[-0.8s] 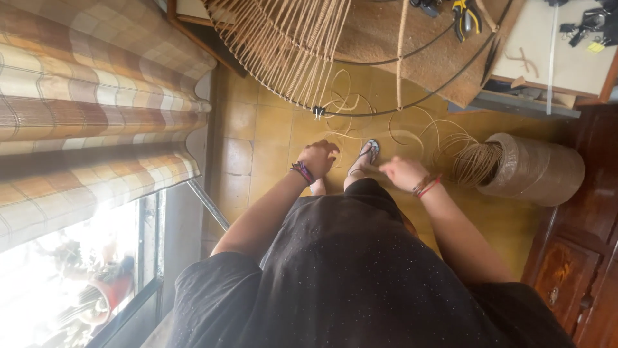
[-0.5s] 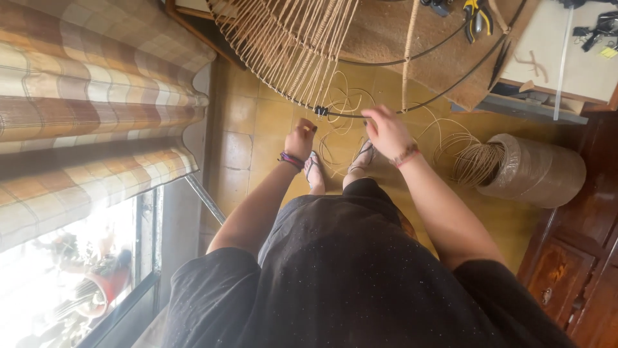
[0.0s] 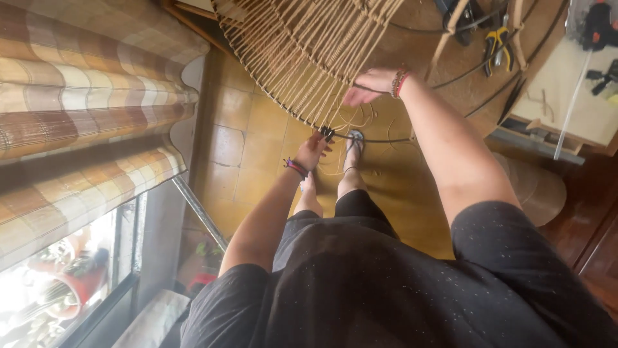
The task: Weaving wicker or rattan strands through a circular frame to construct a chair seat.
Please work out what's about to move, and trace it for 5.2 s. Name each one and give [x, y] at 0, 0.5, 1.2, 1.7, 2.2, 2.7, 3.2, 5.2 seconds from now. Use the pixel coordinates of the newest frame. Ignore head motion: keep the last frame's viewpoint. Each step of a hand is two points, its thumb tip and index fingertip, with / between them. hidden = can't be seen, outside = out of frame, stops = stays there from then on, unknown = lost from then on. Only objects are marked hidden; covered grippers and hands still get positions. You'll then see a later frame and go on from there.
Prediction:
small black clip: [326, 132] [329, 137] [457, 75] [472, 59] stops
loose tan wicker strand: [340, 118] [348, 105] [343, 108] [360, 112] [352, 115] [367, 122] [357, 146] [369, 136]
left hand: [328, 136]/[330, 137] [331, 140]/[326, 143] [463, 91]/[452, 87] [389, 141]/[388, 136] [345, 157]/[342, 152] [355, 77]/[365, 82] [343, 128]/[353, 136] [352, 147]/[344, 157]
right hand: [350, 81]/[345, 101] [361, 84]/[360, 84] [349, 80]/[350, 81] [356, 75]/[358, 76] [366, 64]/[363, 76] [382, 152]/[390, 153] [364, 166]/[376, 175] [365, 178]/[365, 182]

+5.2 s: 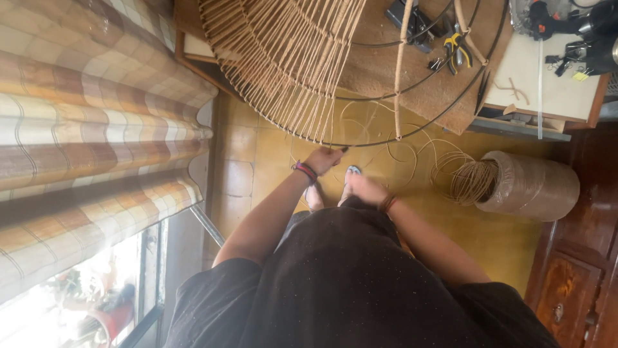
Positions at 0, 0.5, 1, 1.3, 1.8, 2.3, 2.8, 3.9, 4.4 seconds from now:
loose tan wicker strand: [355, 140] [355, 133] [340, 118] [356, 117] [363, 70] [368, 36] [363, 79] [369, 98] [376, 117]
left hand: [341, 152]/[336, 163] [339, 157]/[329, 153] [331, 148]/[329, 123] [355, 108]/[350, 105] [365, 34]/[365, 24] [368, 23]/[365, 32] [350, 112]/[353, 130] [356, 115]/[349, 117] [346, 104]/[346, 102]
right hand: [359, 179]/[360, 184] [366, 154]/[361, 143] [343, 89]/[339, 92] [340, 96]/[343, 101] [364, 25]/[364, 23] [383, 45]/[376, 43] [391, 28]/[374, 43] [384, 95]/[378, 93] [393, 135]/[394, 141]

